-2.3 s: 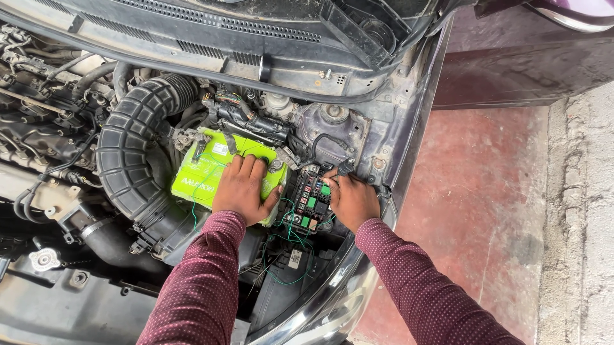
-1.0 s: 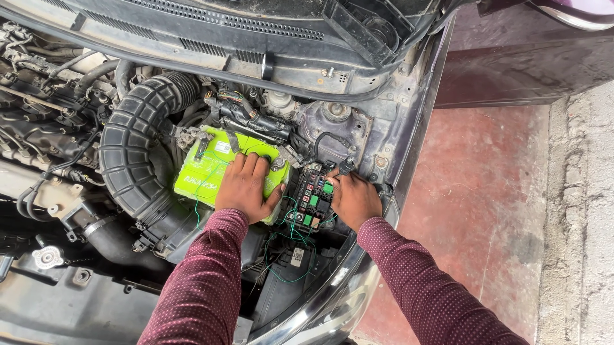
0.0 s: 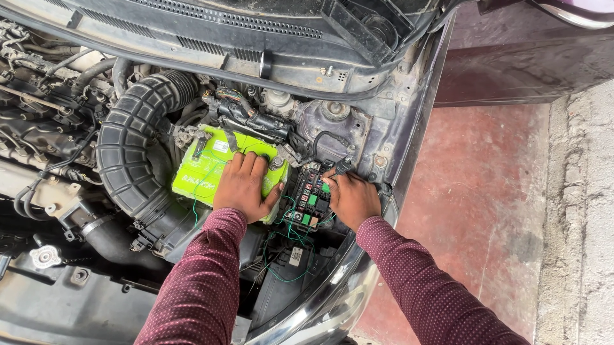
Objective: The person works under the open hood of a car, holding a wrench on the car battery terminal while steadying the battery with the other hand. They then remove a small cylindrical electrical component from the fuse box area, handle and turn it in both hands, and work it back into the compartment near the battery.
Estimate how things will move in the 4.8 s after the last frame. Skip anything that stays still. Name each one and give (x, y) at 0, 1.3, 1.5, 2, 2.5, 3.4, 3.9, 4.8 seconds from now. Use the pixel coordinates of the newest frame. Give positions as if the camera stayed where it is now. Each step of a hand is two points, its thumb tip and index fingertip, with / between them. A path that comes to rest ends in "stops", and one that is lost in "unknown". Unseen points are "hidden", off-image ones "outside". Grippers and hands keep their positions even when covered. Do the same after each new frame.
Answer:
test lamp with green wire: (342, 168) (341, 168) (340, 168) (351, 165) (346, 200) stops
right hand: (330, 180)/(331, 179) (326, 182)/(332, 183) (327, 181)/(333, 182) (330, 184)/(335, 183) (328, 211)/(330, 209) stops

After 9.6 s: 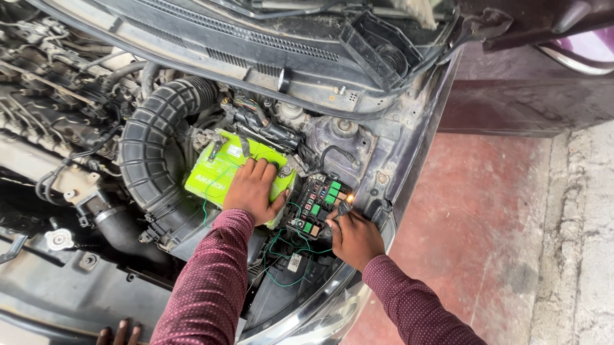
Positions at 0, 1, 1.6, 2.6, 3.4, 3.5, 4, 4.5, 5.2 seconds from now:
test lamp with green wire: (344, 206) (351, 208) (350, 208) (333, 222) (326, 219) (312, 225) (319, 201) (349, 74) (358, 89)
left hand: (284, 193)/(273, 169) (305, 197)/(280, 180) (281, 252)/(267, 252) (224, 139)/(209, 152) (265, 185)/(255, 185) (301, 212)/(287, 210) (311, 225)/(298, 206) (266, 205)/(252, 195) (249, 207)/(241, 207)
right hand: (331, 222)/(334, 222) (342, 227)/(344, 224) (341, 226)/(342, 220) (322, 228)/(324, 224) (322, 215)/(317, 213) (320, 216)/(314, 213) (309, 204)/(306, 200) (345, 74)/(341, 54) (349, 100)/(350, 78)

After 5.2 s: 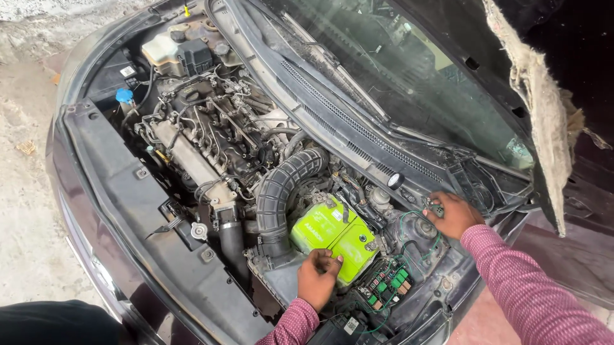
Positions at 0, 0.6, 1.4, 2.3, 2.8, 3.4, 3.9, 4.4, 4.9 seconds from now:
test lamp with green wire: (435, 208) (400, 183) stops
black taped wiring harness: (354, 188) (354, 188) (352, 171) (347, 181) (352, 185) (353, 186) (353, 183) (355, 191) (361, 195)
left hand: (340, 260)/(331, 256) (337, 224)/(329, 222) (350, 215)/(343, 215) (351, 221)/(345, 220) (351, 223)/(344, 222) (350, 224)/(344, 221) (350, 224)/(344, 220) (356, 193)/(343, 187) (379, 190)/(353, 195)
right hand: (426, 214)/(431, 198) (380, 220)/(387, 209) (343, 175)/(351, 166) (333, 181)/(345, 180) (346, 188)/(348, 186) (351, 195)/(358, 189) (348, 185)/(357, 186) (360, 201)/(366, 195) (363, 218)/(373, 214)

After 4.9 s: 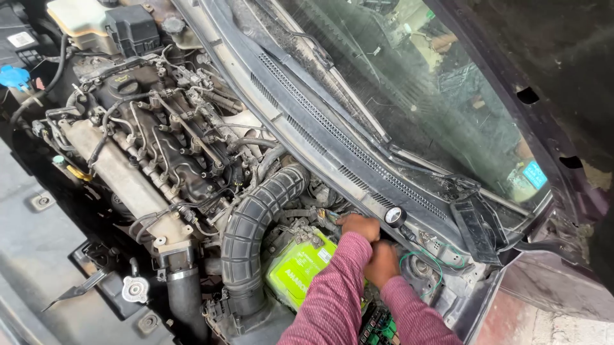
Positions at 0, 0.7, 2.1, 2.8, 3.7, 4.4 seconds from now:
roll of black electrical tape: (394, 216) (394, 216) (405, 296) outside outside outside
left hand: (373, 222)/(340, 223) (353, 214)/(346, 215) (368, 284)/(372, 274) outside outside outside
right hand: (357, 257)/(368, 252) (364, 248)/(364, 232) (412, 298)/(408, 272) outside/(404, 343) outside outside

